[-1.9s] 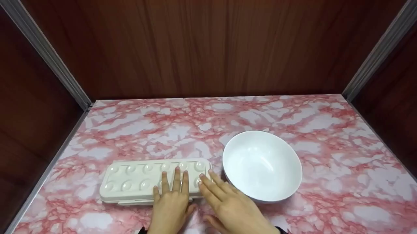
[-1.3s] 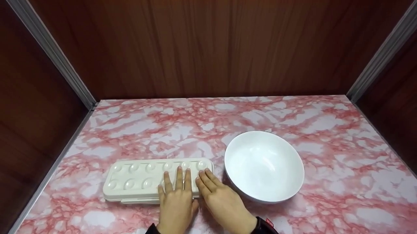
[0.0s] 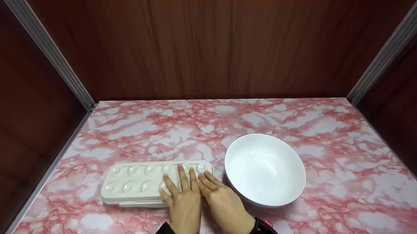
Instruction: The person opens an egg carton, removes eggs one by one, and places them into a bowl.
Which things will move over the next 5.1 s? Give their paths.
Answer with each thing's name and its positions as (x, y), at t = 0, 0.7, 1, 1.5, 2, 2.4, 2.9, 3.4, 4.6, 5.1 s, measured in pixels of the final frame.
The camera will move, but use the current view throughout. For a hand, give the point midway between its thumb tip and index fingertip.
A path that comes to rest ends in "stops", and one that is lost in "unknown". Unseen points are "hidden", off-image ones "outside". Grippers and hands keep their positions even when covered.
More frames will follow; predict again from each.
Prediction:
cream plastic egg carton with hinged lid: (157, 183) (157, 184) (158, 183) (159, 184) (159, 183) (159, 183) (157, 182) (158, 181) (160, 167) (160, 164)
left hand: (195, 179) (196, 184) (195, 189) (132, 194) (128, 191) (128, 192) (126, 193) (121, 184) (126, 135) (126, 130)
right hand: (204, 185) (203, 185) (202, 185) (202, 187) (202, 189) (202, 187) (201, 184) (200, 175) (205, 139) (205, 136)

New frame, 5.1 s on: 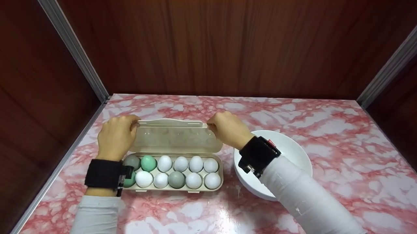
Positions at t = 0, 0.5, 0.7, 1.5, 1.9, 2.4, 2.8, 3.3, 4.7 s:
left hand: (142, 120) (142, 119) (142, 120) (138, 123) (144, 128) (172, 147) (198, 166) (218, 175) (220, 178)
right hand: (217, 129) (215, 127) (216, 128) (227, 126) (261, 131) (292, 159) (300, 183) (298, 195) (297, 195)

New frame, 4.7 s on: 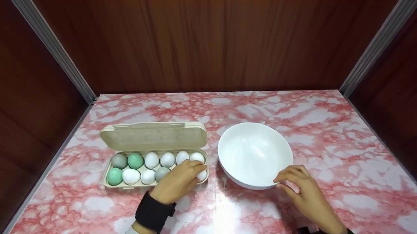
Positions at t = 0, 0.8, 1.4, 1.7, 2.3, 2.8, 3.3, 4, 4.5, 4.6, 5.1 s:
white egg: (201, 174) (204, 166) (209, 156) (215, 152) (231, 149) (241, 150) (247, 152) (251, 150) (259, 150) (260, 151) (263, 155)
left hand: (206, 171) (209, 164) (214, 155) (221, 150) (237, 146) (247, 148) (252, 152) (252, 151) (260, 150) (261, 150) (265, 153)

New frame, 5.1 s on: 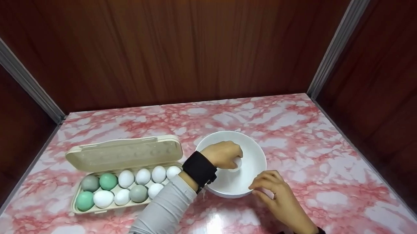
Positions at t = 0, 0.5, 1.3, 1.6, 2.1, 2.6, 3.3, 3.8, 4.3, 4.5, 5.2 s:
white egg: (236, 162) (236, 165) (236, 171) (233, 176) stops
left hand: (240, 160) (240, 162) (239, 168) (240, 164) (241, 152) (222, 150) (188, 164) (179, 168) (179, 171) stops

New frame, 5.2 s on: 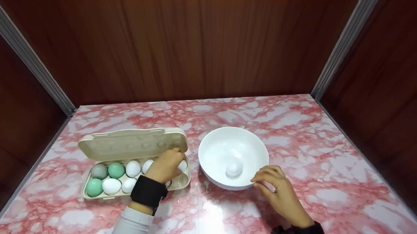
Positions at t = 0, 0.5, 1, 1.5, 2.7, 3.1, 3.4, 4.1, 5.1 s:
white egg: (182, 166) (182, 165) (179, 163) (185, 156) (217, 140) (231, 140) (237, 141) (247, 147) (241, 159)
left hand: (184, 164) (185, 163) (183, 163) (191, 156) (224, 139) (236, 139) (243, 139) (252, 147) (242, 157)

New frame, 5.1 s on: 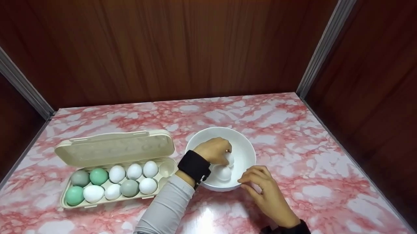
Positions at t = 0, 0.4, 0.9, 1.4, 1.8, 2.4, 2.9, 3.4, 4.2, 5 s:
white egg: (148, 186) (148, 186) (148, 186) (148, 186) (148, 186) (148, 186) (148, 186) (149, 186) (146, 185) (156, 172)
left hand: (230, 157) (224, 157) (226, 148) (221, 142) (204, 141) (166, 160) (154, 181) (155, 185) (153, 181) (164, 170)

